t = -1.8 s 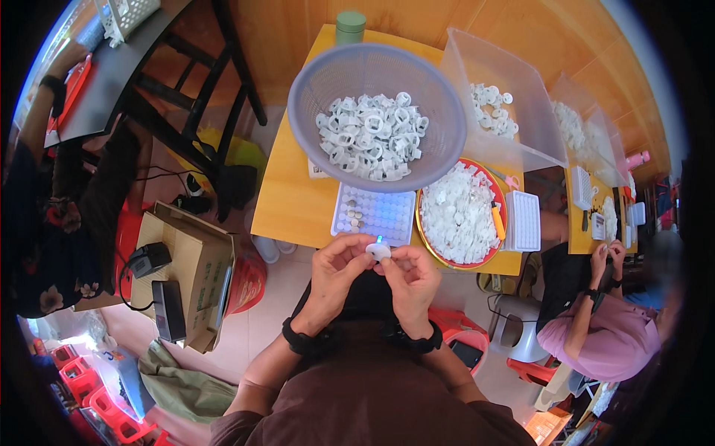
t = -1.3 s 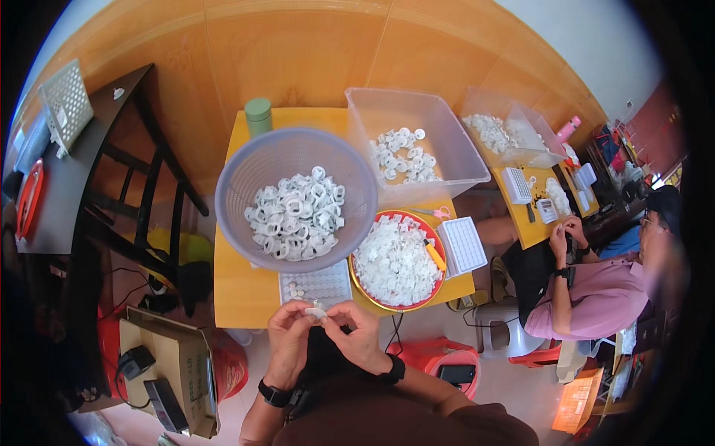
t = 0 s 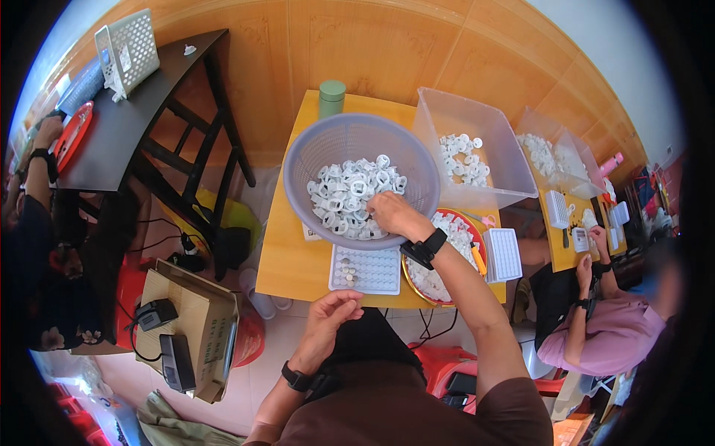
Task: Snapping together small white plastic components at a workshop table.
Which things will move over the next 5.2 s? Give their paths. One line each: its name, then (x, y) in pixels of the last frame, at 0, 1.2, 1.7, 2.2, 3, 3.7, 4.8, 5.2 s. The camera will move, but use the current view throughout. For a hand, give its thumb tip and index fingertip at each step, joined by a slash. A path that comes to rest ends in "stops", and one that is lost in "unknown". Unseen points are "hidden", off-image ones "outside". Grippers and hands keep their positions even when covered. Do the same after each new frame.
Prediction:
round white plastic LED housing: hidden (363, 297) (373, 301) (370, 311) (371, 308) (373, 311) (336, 303) (339, 302)
left hand: (351, 303)/(357, 296) (347, 291)/(368, 284) (358, 298)/(372, 289) (359, 301)/(372, 298) (357, 303)/(367, 296) (365, 308)/(371, 301) (320, 297)/(333, 293) (323, 297)/(336, 291)
right hand: (379, 213)/(373, 216) (383, 309)/(393, 292) (372, 315)/(382, 290) (370, 323)/(373, 298) (398, 307)/(399, 292) (374, 309)/(375, 293) (358, 282)/(358, 276) (361, 282)/(360, 278)

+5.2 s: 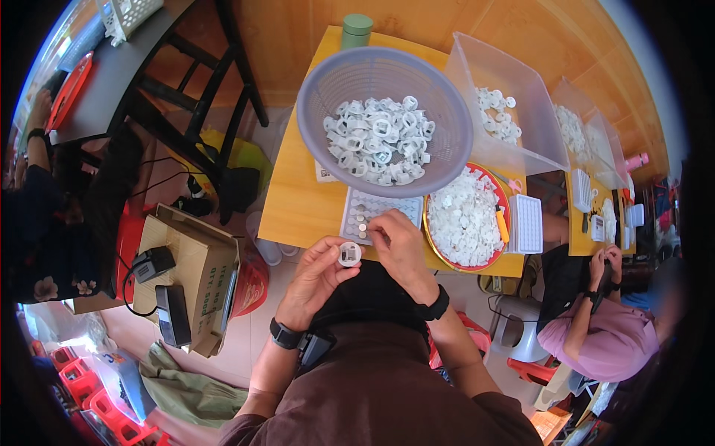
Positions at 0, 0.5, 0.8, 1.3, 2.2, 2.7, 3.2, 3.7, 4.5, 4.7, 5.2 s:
round white plastic LED housing: (350, 254) (357, 256) (358, 258) (355, 257) (348, 252) (352, 254) (353, 254) (360, 252) (369, 260) stops
silver button cell battery: (369, 231) (362, 254) (358, 256) (356, 258) hidden hidden hidden hidden hidden hidden hidden
silver button cell battery: hidden hidden hidden hidden (367, 239) (355, 254) (354, 254) (360, 252) hidden hidden hidden
left hand: (333, 247)/(348, 241) (345, 250)/(355, 243) (349, 253)/(356, 245) (344, 251)/(352, 245) (337, 248)/(346, 241) (341, 250)/(348, 243) (344, 250)/(351, 242) (352, 247)/(359, 240) (363, 252)/(371, 248) (366, 251)/(375, 247) (360, 252)/(369, 249)
right hand: (375, 233)/(375, 228) (371, 258)/(371, 252) (368, 262)/(366, 258) (371, 259)/(367, 252) (374, 241)/(373, 235) (363, 257)/(364, 251) (365, 255)/(364, 249) (369, 252)/(368, 245) (376, 257)/(378, 252) (377, 255)/(381, 246) (371, 257)/(377, 243)

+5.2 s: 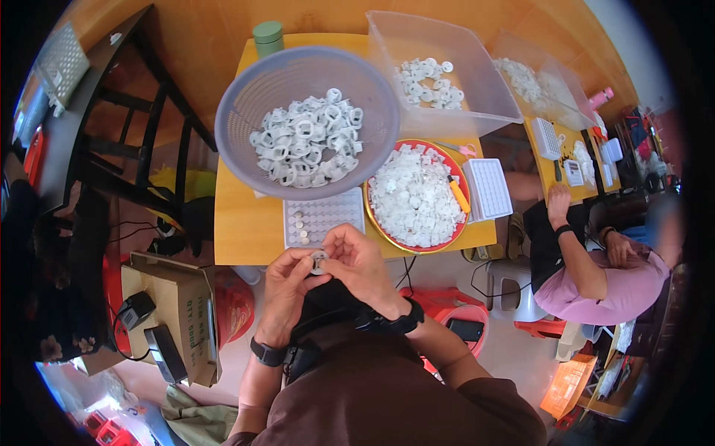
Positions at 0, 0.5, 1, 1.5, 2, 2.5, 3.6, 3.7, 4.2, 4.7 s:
round white plastic LED housing: (318, 262) (311, 261) (321, 266) (326, 267) (336, 276) (347, 285) (341, 273) stops
small white plastic battery cover: hidden hidden hidden (406, 210) (382, 229) (363, 270) (361, 254) (350, 271) (341, 276) (340, 279)
right hand: (320, 261)/(322, 246) (402, 213)/(406, 199) (410, 208)/(409, 198) (407, 212)/(407, 204) (388, 230)/(383, 225) (368, 268)/(362, 265) (365, 255)/(359, 248) (360, 265)/(355, 256) (350, 276)/(347, 268) (350, 275)/(347, 268)

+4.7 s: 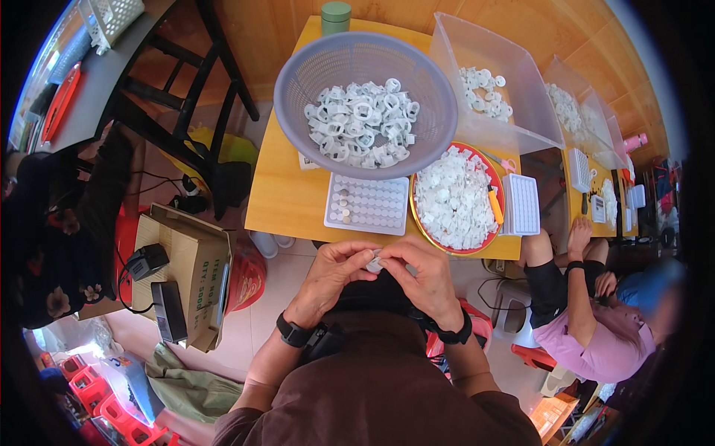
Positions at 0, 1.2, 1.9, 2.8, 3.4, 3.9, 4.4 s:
round white plastic LED housing: (374, 262) (377, 250) (373, 254) (376, 248) (379, 250) (376, 243) (375, 225)
left hand: (369, 253)/(378, 246) (370, 248)/(377, 238) (372, 257)/(375, 246) (373, 255)/(374, 236) (371, 258)/(374, 241) (365, 249)/(371, 237) (369, 229)/(373, 214)
right hand: (386, 261)/(385, 253) (386, 253)/(390, 246) (376, 254)/(382, 251) (383, 252)/(383, 240) (387, 255)/(387, 246) (383, 252)/(386, 243) (384, 231)/(388, 225)

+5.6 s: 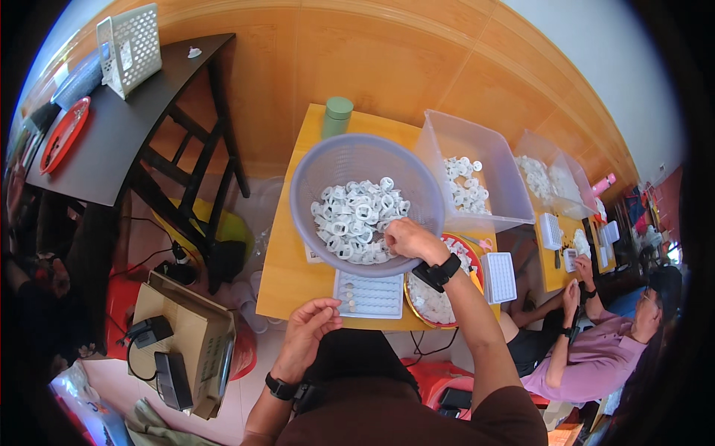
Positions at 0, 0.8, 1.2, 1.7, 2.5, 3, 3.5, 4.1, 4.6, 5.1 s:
round white plastic LED housing: hidden (379, 295) (365, 309) (367, 330) (331, 325) (334, 321) (343, 320) (351, 320) (336, 317) (335, 314)
silver button cell battery: hidden hidden hidden hidden (350, 304) (353, 300) (347, 320) (351, 320) (337, 319) (336, 316)
left hand: (328, 310)/(335, 303) (350, 299)/(357, 285) (357, 307)/(357, 299) (363, 329)/(360, 324) (319, 324)/(328, 314) (322, 319)/(332, 309) (334, 321)/(338, 309) (341, 320)/(346, 311) (324, 317)/(331, 308) (324, 316)/(330, 306)
right hand: (395, 248)/(392, 244) (389, 285)/(381, 289) (379, 303)/(374, 295) (370, 331)/(370, 326) (354, 305)/(358, 301) (359, 297)/(360, 294) (355, 322)/(357, 317) (361, 324)/(360, 318) (374, 312)/(373, 302) (360, 307)/(361, 303)

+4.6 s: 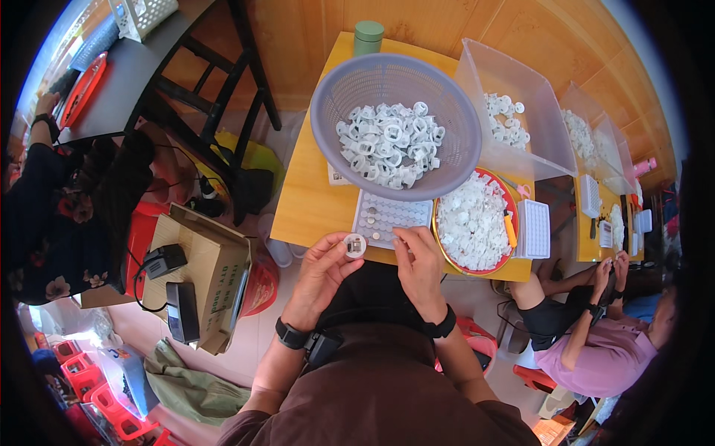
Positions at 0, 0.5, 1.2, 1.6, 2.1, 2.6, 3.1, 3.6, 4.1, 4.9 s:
round white plastic LED housing: (354, 245) (353, 243) (364, 250) (368, 251) (373, 253) (382, 257) (383, 252) (375, 248) stops
silver button cell battery: (375, 235) (375, 233) (365, 250) (369, 251) (374, 253) hidden hidden hidden hidden hidden
left hand: (340, 244)/(349, 235) (340, 243)/(348, 233) (354, 251)/(359, 239) (359, 251)/(364, 239) (364, 252)/(371, 242) (374, 254)/(381, 245) (375, 250)/(380, 242) (366, 246)/(374, 237) stops
right hand: (396, 245)/(396, 232) (381, 238)/(383, 233) (374, 254)/(376, 247) (377, 256)/(378, 248) (383, 255)/(383, 250) (386, 255)/(392, 247) (383, 254)/(391, 240) (448, 162)/(444, 155) (423, 160)/(418, 156) (458, 223)/(460, 213)

